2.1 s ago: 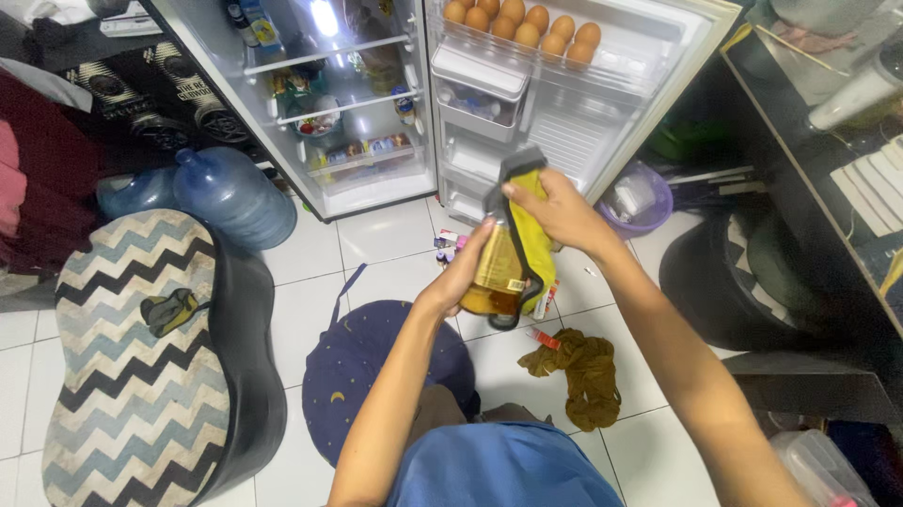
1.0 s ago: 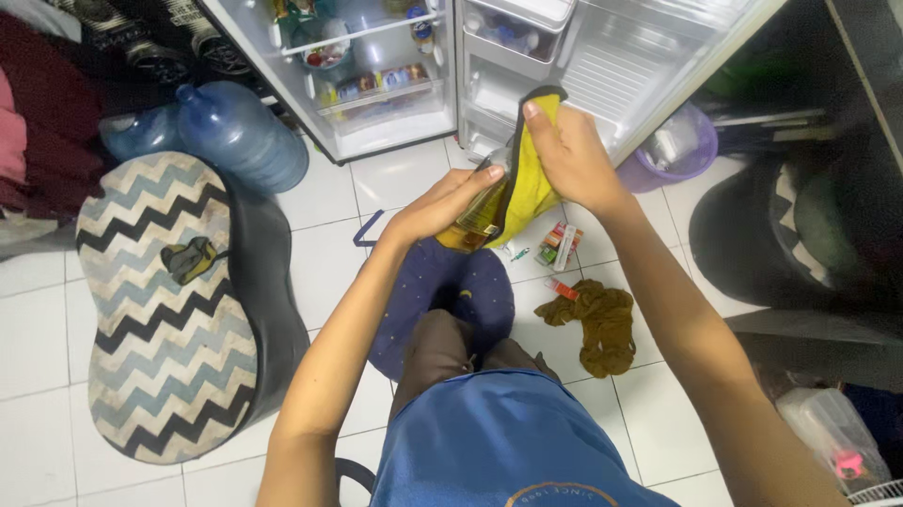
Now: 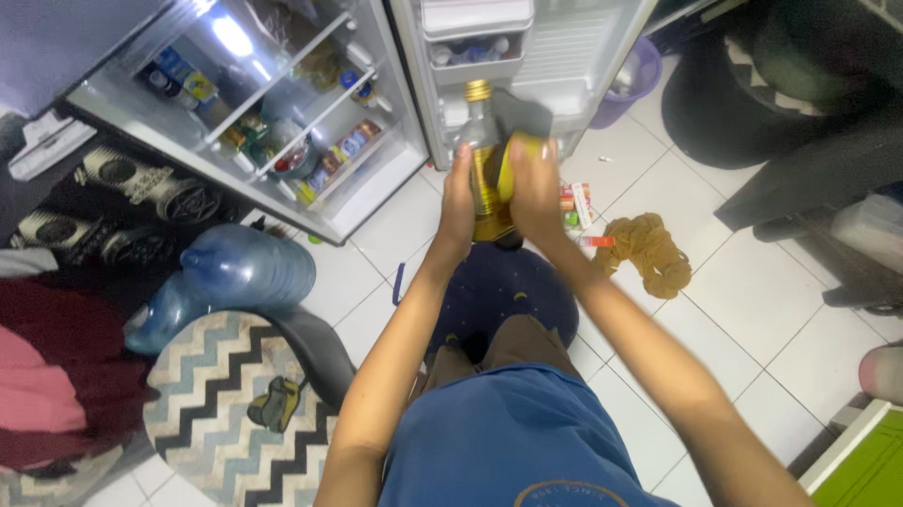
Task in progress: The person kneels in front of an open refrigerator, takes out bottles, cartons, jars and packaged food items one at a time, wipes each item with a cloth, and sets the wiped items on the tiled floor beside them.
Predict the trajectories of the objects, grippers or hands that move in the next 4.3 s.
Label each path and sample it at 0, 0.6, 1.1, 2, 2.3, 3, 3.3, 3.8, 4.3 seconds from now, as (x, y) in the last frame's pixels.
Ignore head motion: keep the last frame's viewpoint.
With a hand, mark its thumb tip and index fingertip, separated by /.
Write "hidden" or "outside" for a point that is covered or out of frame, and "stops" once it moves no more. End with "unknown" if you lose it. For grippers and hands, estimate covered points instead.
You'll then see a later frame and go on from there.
glass bottle with gold cap: (484, 166) (456, 142) (457, 172) (432, 188) (425, 193) (397, 166) (381, 159) (377, 150) (415, 172)
yellow and grey cloth: (519, 148) (500, 188) (498, 188) (431, 238) (458, 221) (468, 233) (464, 212) (430, 194) (459, 221)
left hand: (462, 150)/(503, 156) (430, 146)/(475, 139) (448, 159)/(476, 168) (414, 188)/(454, 180) (410, 185)/(442, 175) (345, 158)/(403, 138) (326, 163)/(377, 131) (339, 149)/(386, 120) (403, 170)/(438, 152)
right hand: (504, 149)/(508, 121) (498, 219)/(508, 172) (502, 198)/(502, 182) (418, 173)/(399, 122) (434, 124)/(434, 147) (494, 156)/(471, 163) (447, 239)/(441, 232) (419, 233)/(432, 178) (443, 113)/(435, 120)

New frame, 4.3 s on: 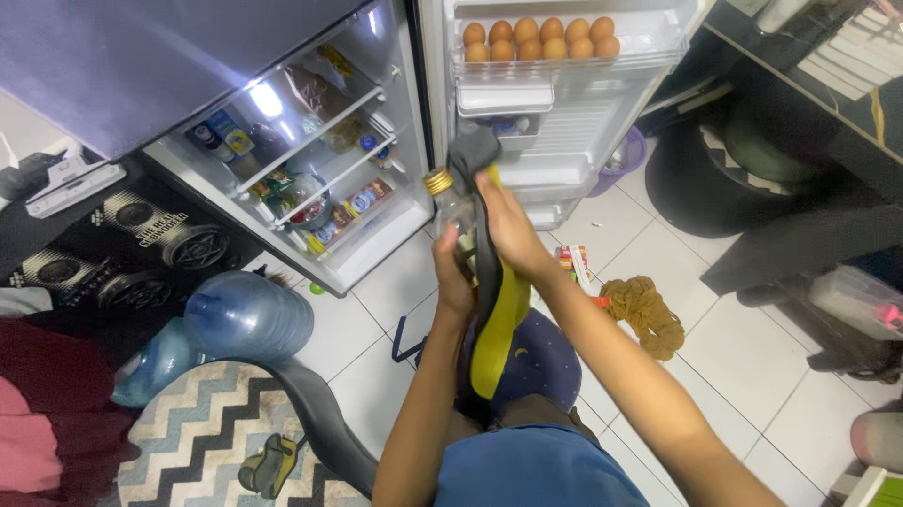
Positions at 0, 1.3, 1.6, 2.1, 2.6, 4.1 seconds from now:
glass bottle with gold cap: (456, 228) (471, 233) (503, 245) (505, 223) (543, 257) (498, 226)
yellow and grey cloth: (494, 275) (494, 274) (531, 275) (532, 284) (554, 324) (507, 249)
left hand: (446, 226)/(476, 211) (451, 233)/(462, 239) (513, 245)/(503, 228) (464, 217)/(523, 219) (562, 287)/(542, 248) (497, 247)/(476, 229)
right hand: (487, 178)/(474, 183) (490, 276)/(491, 252) (539, 247)/(516, 262) (526, 332)/(511, 268) (595, 218)/(583, 236) (508, 222)/(516, 222)

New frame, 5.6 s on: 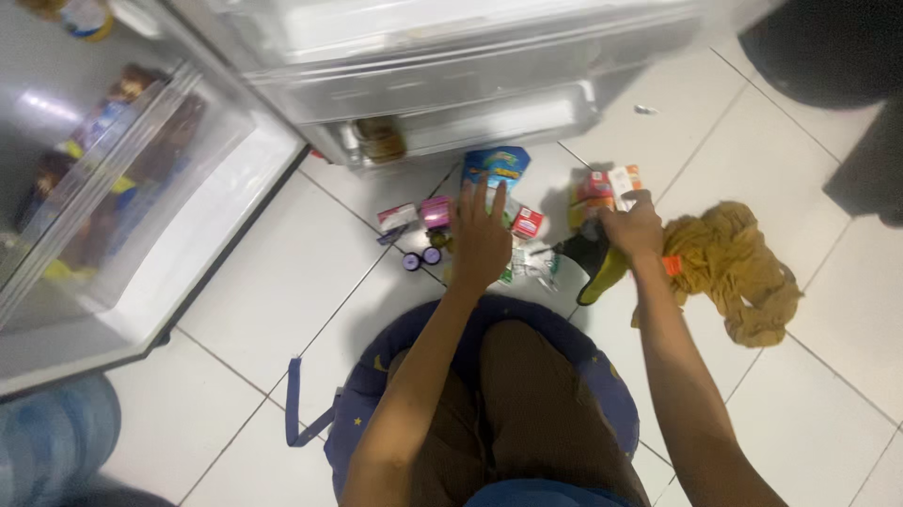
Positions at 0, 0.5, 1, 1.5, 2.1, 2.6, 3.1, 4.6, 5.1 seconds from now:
yellow and grey cloth: (593, 261) (587, 255) (582, 233) (487, 207) (474, 213) (487, 227) (468, 232) (347, 214) (318, 228)
long slim white box: (622, 190) (608, 198) (522, 196) (471, 187) (475, 164) (459, 197) (441, 239) (301, 205) (277, 222)
left hand: (507, 230)/(500, 183) (535, 240)/(533, 197) (521, 190)/(524, 183) (454, 198)/(464, 177) (436, 186)/(447, 169) (419, 189)/(414, 172) (416, 207)/(439, 179) (237, 165)/(294, 160) (230, 190)/(251, 168)
right hand: (594, 206)/(625, 197) (607, 213)/(628, 205) (569, 189)/(568, 182) (501, 173)/(511, 156) (482, 200)/(467, 185) (482, 214)/(471, 200) (459, 216)/(434, 188) (324, 170)/(274, 143) (288, 159)/(222, 120)

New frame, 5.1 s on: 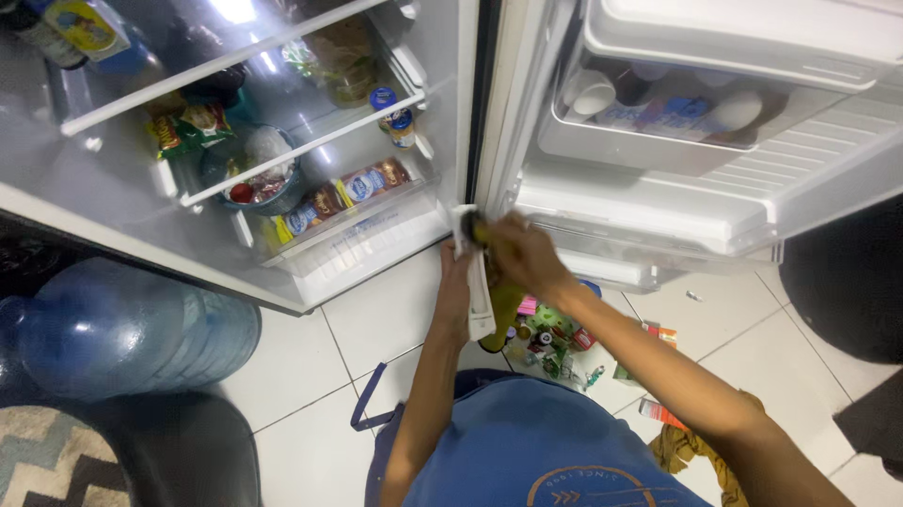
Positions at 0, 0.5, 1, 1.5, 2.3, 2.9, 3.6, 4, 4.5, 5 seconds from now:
yellow and grey cloth: (495, 284) (485, 282) (470, 287) (467, 215) (483, 350) (599, 328) (591, 310) (584, 318) (597, 365) (608, 393)
long slim white box: (473, 273) (446, 258) (446, 274) (450, 282) (433, 258) (576, 268) (550, 261) (561, 257) stops
left hand: (463, 251)/(472, 244) (431, 237)/(454, 227) (397, 247)/(452, 230) (463, 250)/(480, 242) (408, 241)/(432, 235) (537, 279)/(537, 271) (540, 279)/(540, 250) (535, 280)/(535, 262) (594, 344)/(607, 316) (596, 381)/(620, 359)
right hand: (497, 249)/(480, 223) (477, 248)/(456, 228) (469, 246)/(436, 227) (474, 213)/(471, 202) (498, 298)/(487, 311) (604, 294)/(608, 289) (561, 259)/(566, 258) (603, 282)/(599, 279) (614, 357)/(622, 359) (624, 378)/(650, 385)

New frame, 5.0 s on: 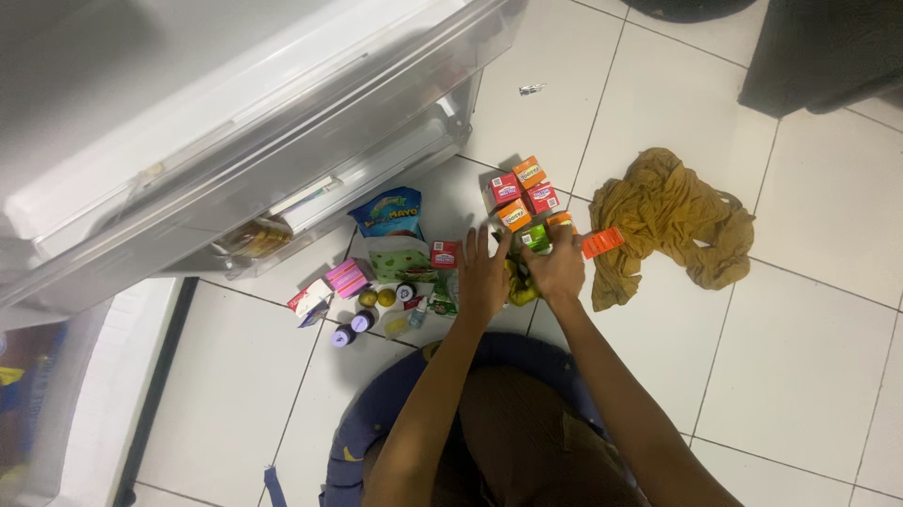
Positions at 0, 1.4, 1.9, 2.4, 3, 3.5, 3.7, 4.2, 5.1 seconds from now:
yellow and grey cloth: (521, 276) (269, 278) (385, 320) outside outside outside (63, 377) outside outside
small green carton: (535, 239) (332, 296) (284, 344) (141, 415) outside outside outside outside outside
left hand: (502, 271)/(505, 230) (275, 261)/(321, 231) (114, 302)/(258, 220) (59, 395)/(106, 302) outside outside outside outside outside
right hand: (523, 247)/(553, 231) (308, 262)/(279, 238) (344, 307)/(333, 219) outside/(163, 498) outside outside (2, 338)/outside outside outside

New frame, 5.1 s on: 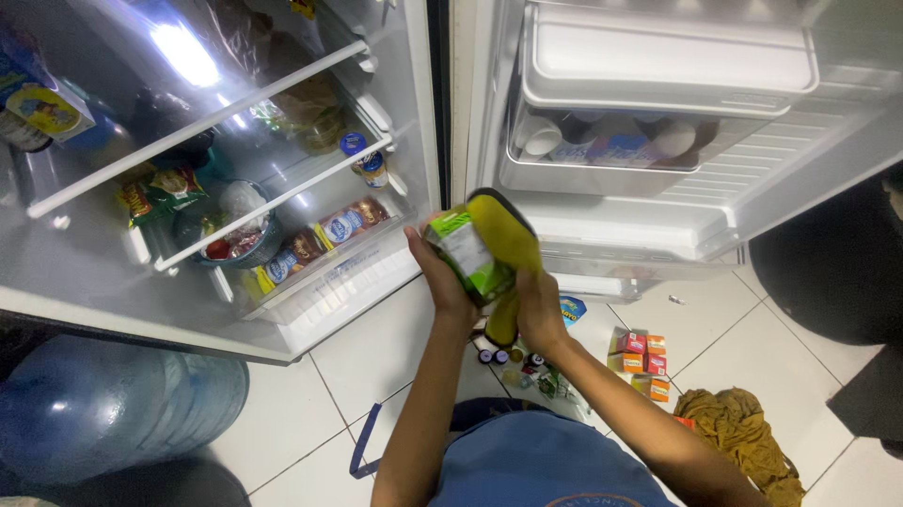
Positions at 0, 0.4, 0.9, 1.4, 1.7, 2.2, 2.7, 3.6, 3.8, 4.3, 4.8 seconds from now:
yellow and grey cloth: (506, 253) (503, 238) (520, 256) (487, 249) (476, 287) (478, 259) (490, 284) (480, 263) (473, 287) (482, 293) (476, 247)
small green carton: (470, 255) (491, 251) (492, 262) (479, 254) (452, 263) (455, 245) (447, 236) (448, 242) (441, 243) (438, 240) (473, 272)
left hand: (409, 231)/(452, 216) (458, 239)/(473, 222) (453, 252)/(467, 237) (491, 245)/(472, 231) (435, 239)/(446, 225) (445, 229)/(454, 213) (430, 217)/(430, 210) (446, 237)/(444, 212) (435, 236)/(430, 221) (403, 224)/(439, 212) (451, 247)/(479, 244)
right hand: (510, 275)/(494, 249) (517, 207)/(493, 218) (542, 241)/(525, 246) (514, 229)/(499, 234) (477, 304)/(485, 258) (484, 266)/(483, 217) (512, 277)/(489, 274) (491, 241)/(476, 239) (476, 277)/(465, 257) (498, 277)/(496, 243) (496, 237)/(490, 184)

